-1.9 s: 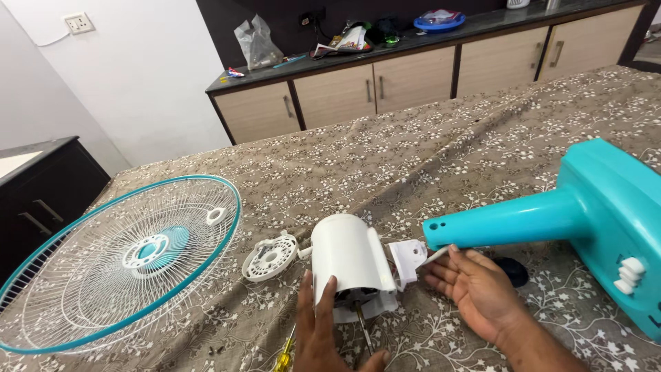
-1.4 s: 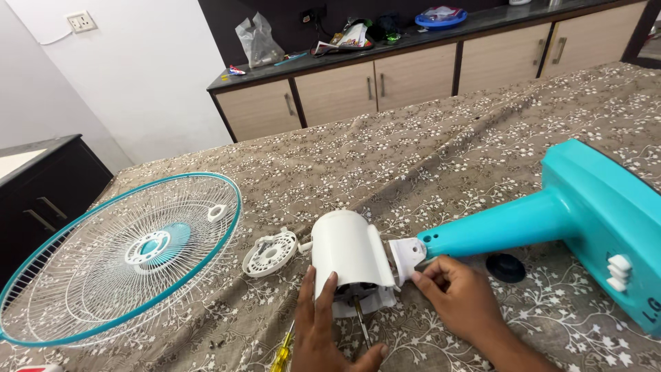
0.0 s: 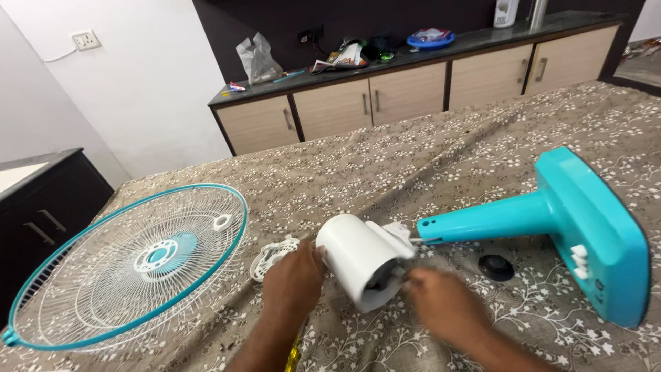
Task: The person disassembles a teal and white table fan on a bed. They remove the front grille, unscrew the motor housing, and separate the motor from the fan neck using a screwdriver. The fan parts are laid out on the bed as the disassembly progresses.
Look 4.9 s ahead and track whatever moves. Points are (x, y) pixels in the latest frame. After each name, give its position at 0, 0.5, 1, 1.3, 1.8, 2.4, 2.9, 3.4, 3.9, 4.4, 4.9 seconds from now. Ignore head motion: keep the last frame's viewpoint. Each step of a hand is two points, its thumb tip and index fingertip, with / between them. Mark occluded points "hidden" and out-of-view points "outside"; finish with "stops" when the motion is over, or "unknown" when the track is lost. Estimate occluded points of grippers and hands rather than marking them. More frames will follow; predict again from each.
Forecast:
white plastic motor housing: (357, 256) (378, 266) stops
small white oscillation knob: (316, 254) (333, 270) (350, 288) stops
left hand: (320, 250)/(312, 259) (351, 288)/(345, 290) (346, 291)/(355, 309) (359, 293)/(351, 302) (355, 291)/(356, 302) (357, 289)/(348, 296) (358, 294)/(347, 294) (352, 290)/(353, 305) (342, 289)/(354, 313) (356, 298)/(349, 303) (356, 297)/(353, 295)
right hand: (409, 289)/(408, 291) (422, 291)/(438, 251) (381, 311)/(393, 258) stops

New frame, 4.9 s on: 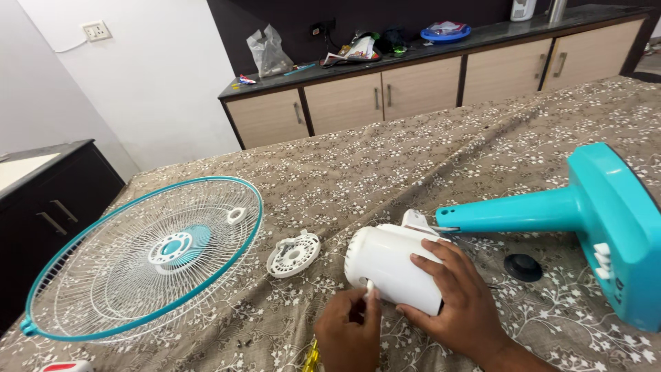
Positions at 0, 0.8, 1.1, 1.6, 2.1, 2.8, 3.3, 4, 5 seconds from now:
small white oscillation knob: (370, 289) (370, 291) (370, 293) (369, 292) (369, 294) (368, 296) (376, 311) (387, 332) (262, 316)
left hand: (374, 297)/(370, 295) (374, 298)/(366, 299) (386, 298)/(368, 288) (377, 305)/(363, 294) (375, 298)/(369, 300) (383, 303)/(362, 287) (384, 309)/(376, 304) (389, 343)/(391, 321) (243, 334)/(242, 312)
right hand: (402, 310)/(416, 259) (402, 311)/(416, 258) (401, 308)/(417, 258) (403, 310)/(417, 258) (402, 310)/(417, 258) (402, 310)/(416, 258) (402, 311)/(417, 258) (405, 315)/(419, 259) (418, 319)/(424, 249)

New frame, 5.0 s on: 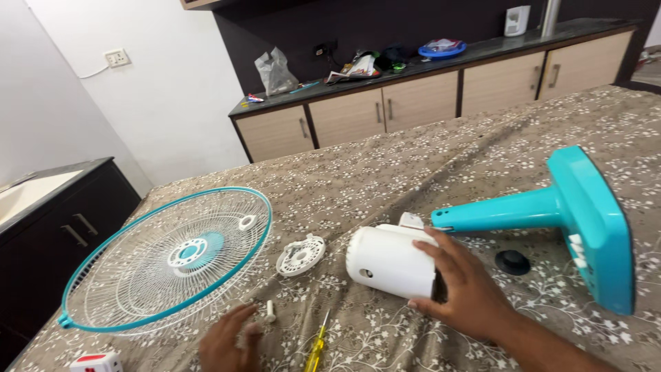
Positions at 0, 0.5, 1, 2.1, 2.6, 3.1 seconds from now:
white plastic motor housing: (391, 260) (396, 261) (402, 253) (354, 196) (343, 203) (343, 203)
metal fan motor with shaft: hidden (440, 273) (441, 269) (413, 272) (421, 257) (422, 254)
left hand: (257, 322)/(255, 306) (371, 312)/(332, 271) (437, 297)/(372, 224) (363, 233)/(335, 215) (386, 265)/(377, 258) (431, 302)/(381, 248)
right hand: (413, 305)/(416, 242) (444, 274)/(451, 268) (446, 275)/(457, 278) (447, 275)/(462, 285) (455, 272)/(463, 274) (448, 278)/(460, 285)

